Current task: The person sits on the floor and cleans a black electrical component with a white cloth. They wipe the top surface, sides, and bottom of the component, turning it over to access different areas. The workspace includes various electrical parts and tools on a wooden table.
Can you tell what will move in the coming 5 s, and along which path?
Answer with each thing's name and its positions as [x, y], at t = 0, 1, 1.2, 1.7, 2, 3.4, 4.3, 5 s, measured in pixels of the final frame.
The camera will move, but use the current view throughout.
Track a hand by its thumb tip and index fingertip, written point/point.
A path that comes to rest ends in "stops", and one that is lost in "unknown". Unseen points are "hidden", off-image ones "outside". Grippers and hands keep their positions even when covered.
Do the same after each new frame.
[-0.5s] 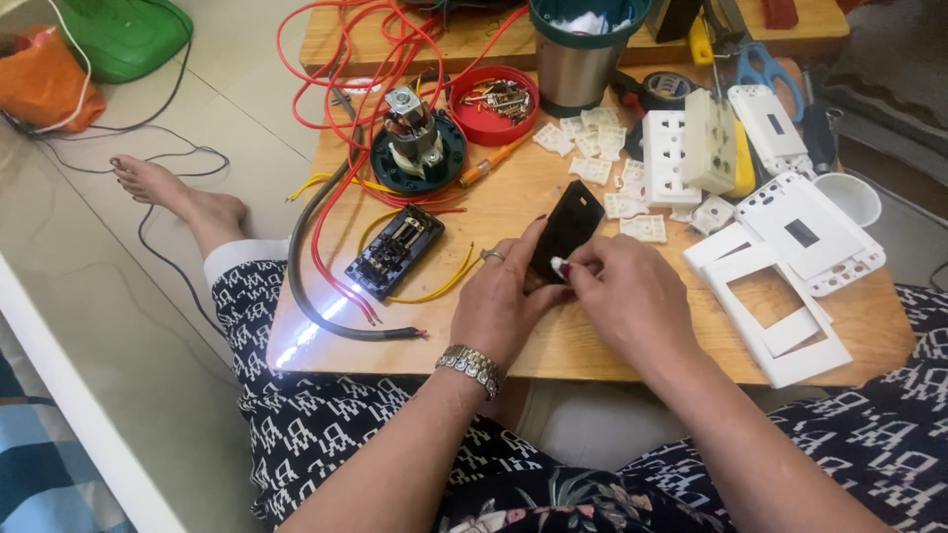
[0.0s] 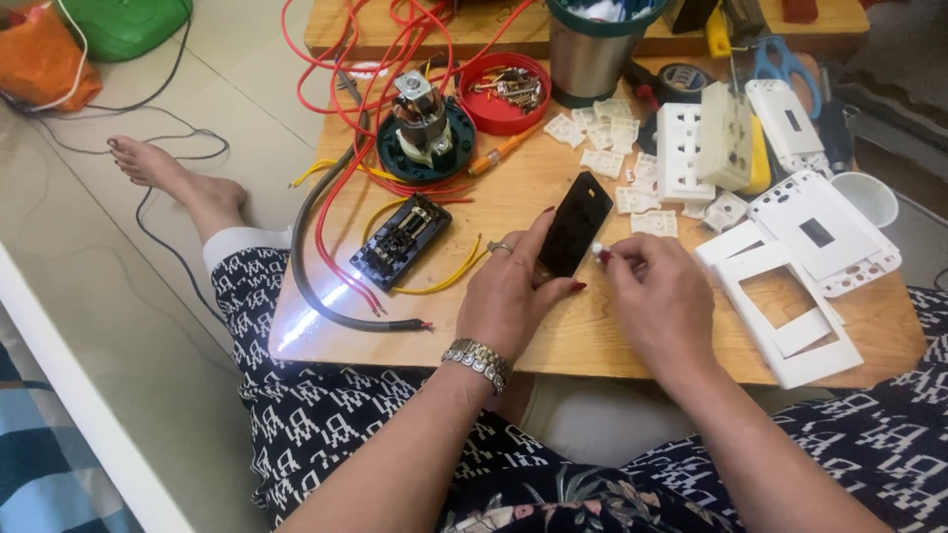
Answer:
small white cloth wad: [598, 250] [586, 234] [584, 237] [585, 227] [580, 254] [566, 211] [564, 215] [551, 241]
right hand: [613, 262]/[612, 262] [597, 242]/[600, 243] [595, 242]/[601, 245] [592, 236]/[600, 239] [587, 252]/[596, 256] [587, 213]/[572, 206] [573, 222]/[578, 203] [559, 255]/[559, 228]

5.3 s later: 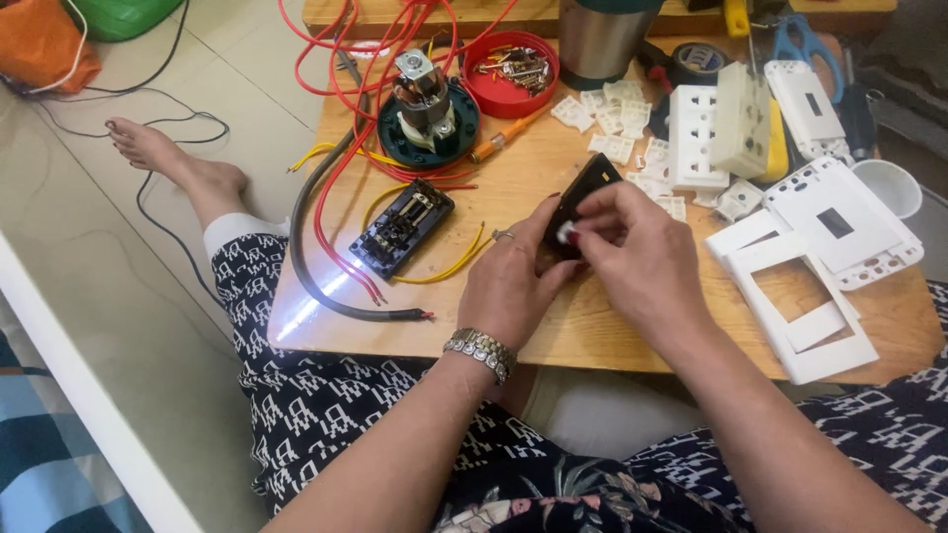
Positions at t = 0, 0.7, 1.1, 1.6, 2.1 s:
small white cloth wad: [566, 232] [614, 222] [592, 225] [593, 229] [593, 234]
left hand: [571, 272]/[553, 197] [586, 255]/[545, 186] [581, 260]/[543, 192] [576, 263]/[562, 194] [560, 255]/[556, 206]
right hand: [580, 240]/[578, 214] [625, 235]/[622, 213] [609, 239]/[600, 222] stops

